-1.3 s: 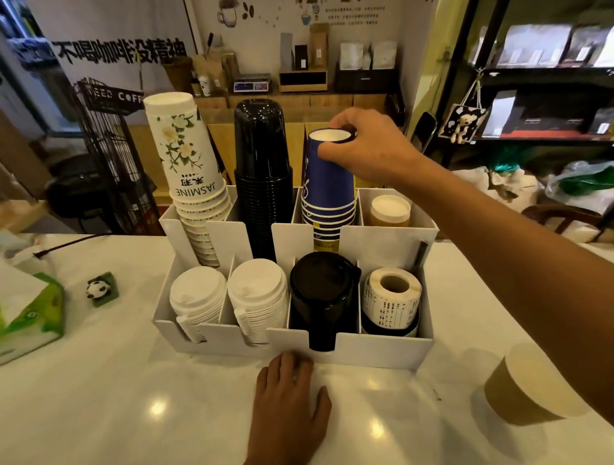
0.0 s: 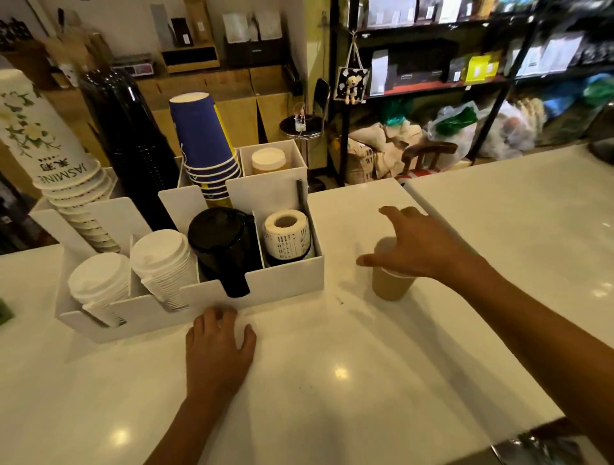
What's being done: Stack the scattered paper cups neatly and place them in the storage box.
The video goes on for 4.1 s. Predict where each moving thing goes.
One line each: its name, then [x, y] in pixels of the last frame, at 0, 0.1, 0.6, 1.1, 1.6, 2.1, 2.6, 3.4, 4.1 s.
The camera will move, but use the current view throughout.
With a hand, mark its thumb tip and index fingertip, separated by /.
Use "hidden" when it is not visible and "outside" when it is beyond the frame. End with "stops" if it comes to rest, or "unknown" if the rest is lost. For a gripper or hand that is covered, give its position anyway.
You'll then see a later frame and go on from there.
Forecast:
brown paper cup: [392, 275] [392, 274] [338, 323] [320, 346] [289, 349] [279, 252] [271, 115] [275, 154] [282, 154]
left hand: [247, 329]/[233, 320] [247, 330]/[233, 320] [242, 331]/[232, 320] [286, 343]/[269, 329] [280, 343]/[259, 321] [282, 230]/[253, 204] [284, 94]/[257, 69] [278, 156]/[261, 156] [292, 162]/[268, 150]
right hand: [359, 257]/[381, 211] [370, 266]/[388, 230] [347, 344]/[374, 302] [300, 388]/[344, 334] [279, 409]/[314, 336] [333, 289]/[348, 261] [325, 287]/[345, 263] stops

